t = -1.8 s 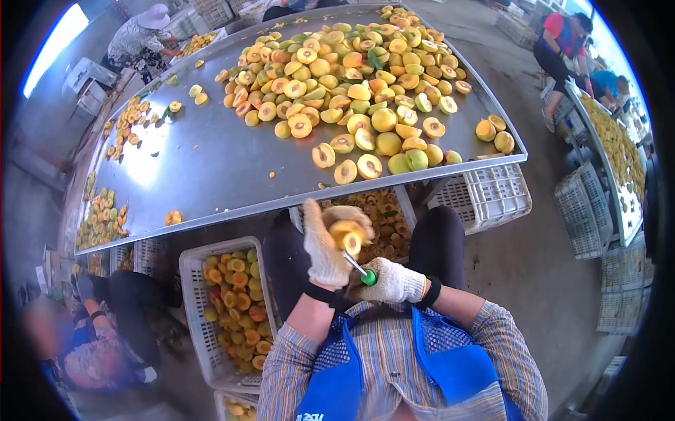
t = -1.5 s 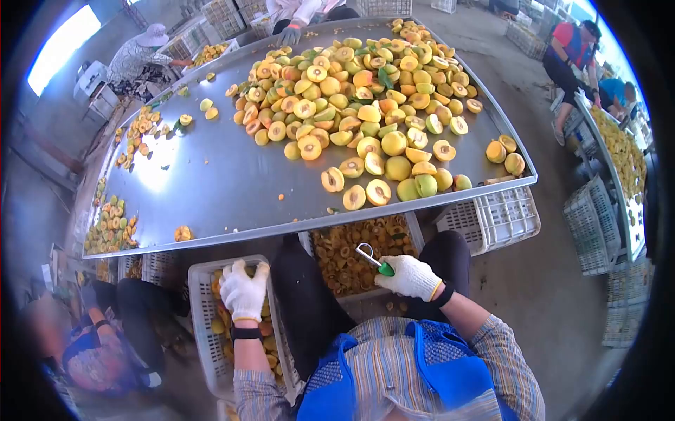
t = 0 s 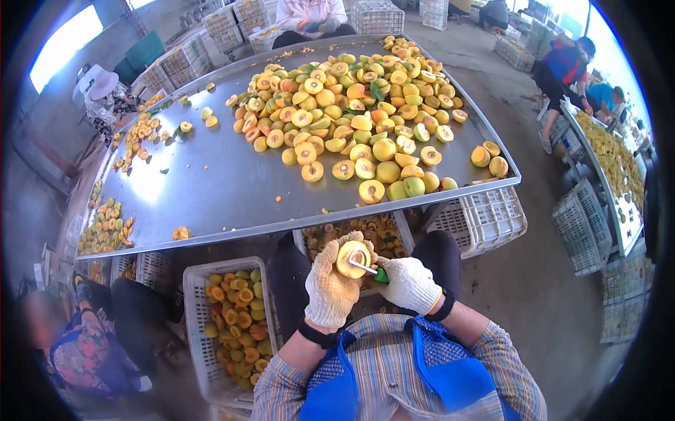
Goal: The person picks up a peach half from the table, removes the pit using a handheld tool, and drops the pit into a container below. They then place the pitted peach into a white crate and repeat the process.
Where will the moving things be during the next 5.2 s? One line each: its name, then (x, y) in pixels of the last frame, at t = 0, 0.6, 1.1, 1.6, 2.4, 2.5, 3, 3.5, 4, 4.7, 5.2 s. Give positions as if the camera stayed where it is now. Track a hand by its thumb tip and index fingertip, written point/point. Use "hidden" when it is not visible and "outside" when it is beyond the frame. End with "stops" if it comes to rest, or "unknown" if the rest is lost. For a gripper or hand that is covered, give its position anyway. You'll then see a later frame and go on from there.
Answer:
green-handled pitting tool: (371, 270) (367, 286) (378, 258) (369, 272) (372, 266) (373, 268) (378, 282) (373, 276) (406, 246) (381, 272) (375, 282)
yellow peach half: (371, 191) (371, 191) (371, 191) (377, 187) (352, 251) (353, 255) (375, 267) (381, 268) (336, 248) (356, 256) (364, 266)
left hand: (328, 242)/(357, 235) (339, 238)/(367, 255) (242, 266)/(247, 269) (379, 194)/(359, 186) (316, 231)/(349, 227) (316, 235)/(350, 231) (351, 247)/(373, 247) (353, 234)/(373, 245) (336, 249)/(340, 228) (326, 242)/(351, 232) (340, 249)/(361, 242)
right hand: (368, 282)/(372, 264) (365, 306)/(365, 297) (375, 278)/(382, 274) (373, 286)/(370, 269) (372, 279)/(372, 257) (374, 280)/(373, 260) (373, 291)/(375, 288) (387, 286)/(385, 284) (390, 264)/(386, 251) (378, 286)/(378, 271) (372, 294)/(373, 284)

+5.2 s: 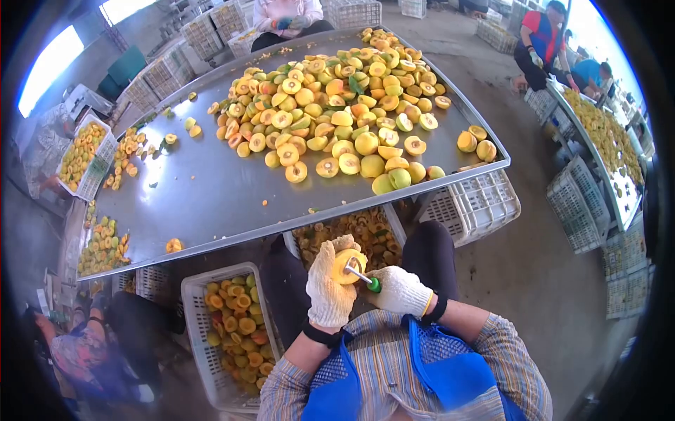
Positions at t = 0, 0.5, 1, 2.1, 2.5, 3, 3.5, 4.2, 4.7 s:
green-handled pitting tool: (365, 279) (364, 286) (358, 284) (372, 251) (359, 259) (358, 262) (357, 265) (371, 259) (378, 272)
yellow peach half: (372, 166) (372, 166) (372, 166) (372, 166) (372, 166) hidden hidden (351, 247) (364, 260)
left hand: (324, 249)/(346, 241) (334, 247)/(353, 246) (342, 248)/(356, 248) (234, 270)/(235, 271) (337, 174)/(329, 163) (374, 176)/(382, 156) (336, 179)/(335, 166) (322, 232)/(343, 222) (341, 233)/(360, 234)
right hand: (363, 291)/(364, 281) (361, 298)/(368, 293) (353, 301)/(358, 295) (368, 274)/(372, 264) (368, 271)/(363, 252) (371, 285)/(364, 269) (371, 281)/(369, 272) (374, 271)/(374, 242) (386, 283)/(380, 269)

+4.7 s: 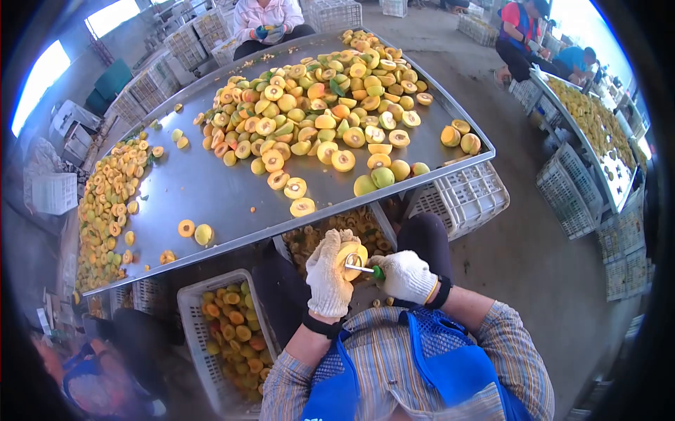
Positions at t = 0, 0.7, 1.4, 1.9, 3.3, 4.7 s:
green-handled pitting tool: (367, 270) (360, 287) (352, 250) (342, 252) (362, 278) (363, 250)
yellow peach half: (205, 235) (205, 235) (205, 235) (230, 235) (339, 274) hidden
left hand: (326, 234)/(345, 234) (334, 246)/(354, 244) (205, 270)/(184, 268) (221, 225)/(218, 217) (315, 239)/(350, 254) (228, 275)/(224, 276)
right hand: (376, 282)/(369, 267) (359, 312)/(356, 310) (349, 271)/(352, 261) (343, 272)/(349, 264) (377, 278)/(371, 270) (358, 273)/(357, 260)

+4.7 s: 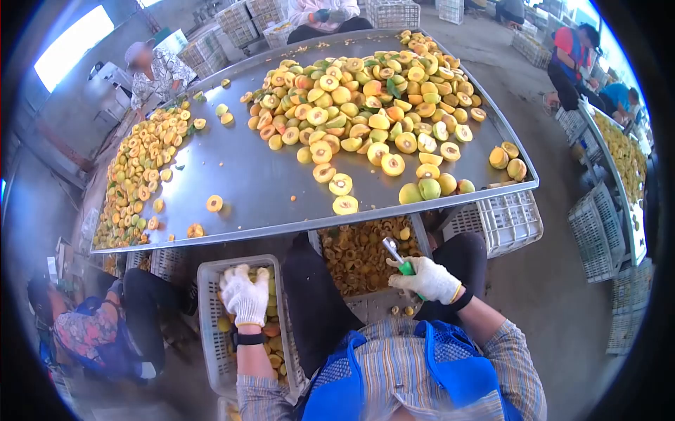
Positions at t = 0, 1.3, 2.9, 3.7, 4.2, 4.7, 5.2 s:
green-handled pitting tool: (400, 260) (390, 270) (392, 264) (394, 257) (386, 273) (425, 239) (389, 283)
yellow peach half: (345, 205) (374, 258) hidden hidden hidden hidden hidden
yellow peach half: (341, 184) (341, 184) (341, 184) (338, 196) (365, 272) (382, 270) (366, 268)
left hand: (259, 262)/(255, 262) (345, 238)/(376, 231) (262, 255)/(251, 254) (344, 196)/(344, 186) (364, 241)/(377, 248) (376, 253)/(385, 251) (344, 244)/(367, 247)
right hand: (391, 282)/(391, 268) (392, 283)/(391, 266) (399, 277)/(401, 264) (394, 274)/(393, 256) (379, 287)/(374, 254) (403, 255)/(407, 237) (396, 293)/(390, 266)

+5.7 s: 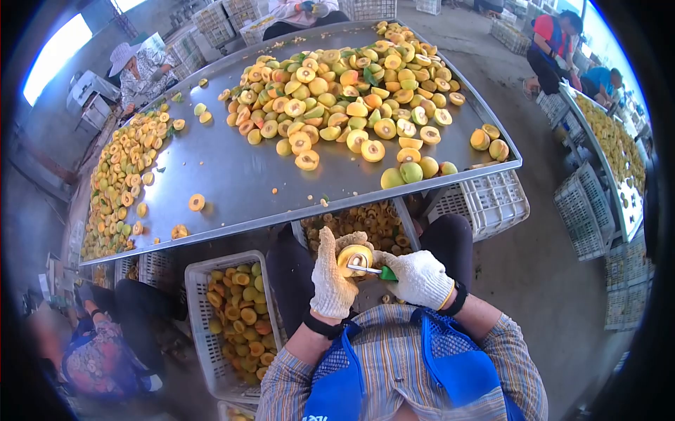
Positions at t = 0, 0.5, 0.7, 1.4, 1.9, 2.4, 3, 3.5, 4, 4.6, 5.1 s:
green-handled pitting tool: (377, 270) (377, 274) (378, 275) (375, 278) (372, 284) (380, 244) (368, 242) (393, 222) (398, 227) (384, 259) (384, 265)
yellow peach half: (354, 260) (363, 264) (366, 265) (369, 258) (365, 262) hidden hidden hidden hidden hidden hidden
yellow peach half: (307, 160) (307, 160) (307, 160) (307, 160) (307, 160) (307, 160) (329, 173) (370, 236) (396, 265) (363, 242) (372, 255)
left hand: (320, 232)/(357, 239) (329, 231)/(369, 242) (334, 228)/(372, 244) (361, 228)/(377, 243) (337, 219)/(367, 254) (241, 245)/(229, 243) (335, 178)/(325, 169) (359, 208)/(373, 228) (389, 233)/(399, 239) (336, 225)/(360, 216) (352, 233)/(373, 229)
right hand: (386, 281)/(379, 258) (392, 283)/(377, 275) (388, 289)/(380, 281) (380, 299)/(380, 294) (370, 316)/(357, 309) (391, 257)/(390, 244) (375, 252)/(370, 235) (377, 250)/(371, 223) (391, 250)/(392, 240) (391, 271)/(384, 248) (388, 278)/(386, 268)

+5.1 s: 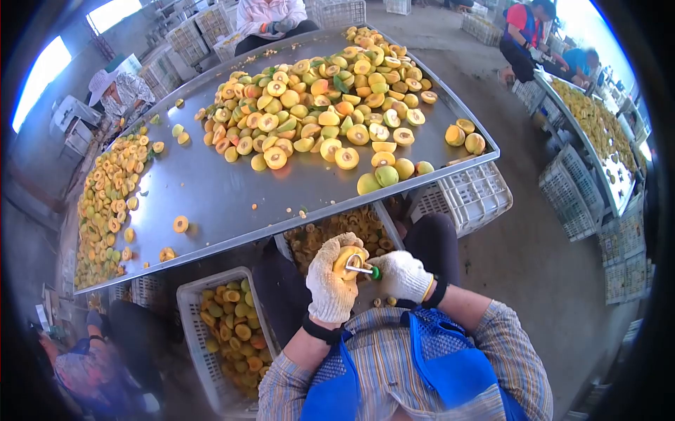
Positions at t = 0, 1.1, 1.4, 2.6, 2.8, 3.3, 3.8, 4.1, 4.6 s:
green-handled pitting tool: (366, 270) (356, 290) (358, 273) hidden hidden (361, 262) (363, 252) (362, 263) (391, 232)
yellow peach half: (350, 262) (345, 270) (273, 271) hidden hidden hidden hidden hidden hidden
blushed peach half: (424, 168) (424, 168) (424, 168) hidden hidden hidden (313, 238) (332, 247) (345, 255)
left hand: (328, 243)/(350, 237) (313, 228)/(347, 259) (243, 253)/(272, 258) (353, 197)/(349, 176) (350, 188)/(346, 172) (281, 184)/(310, 184) (289, 233)/(314, 212) (304, 231)/(329, 224) (319, 231)/(345, 233)
right hand: (372, 283)/(368, 273) (358, 328)/(345, 324) (366, 293)/(367, 289) (372, 286)/(372, 285) (371, 279)/(369, 278) (369, 275)/(364, 262) (363, 274)/(368, 261) (360, 280)/(363, 257) (373, 252)/(373, 231)

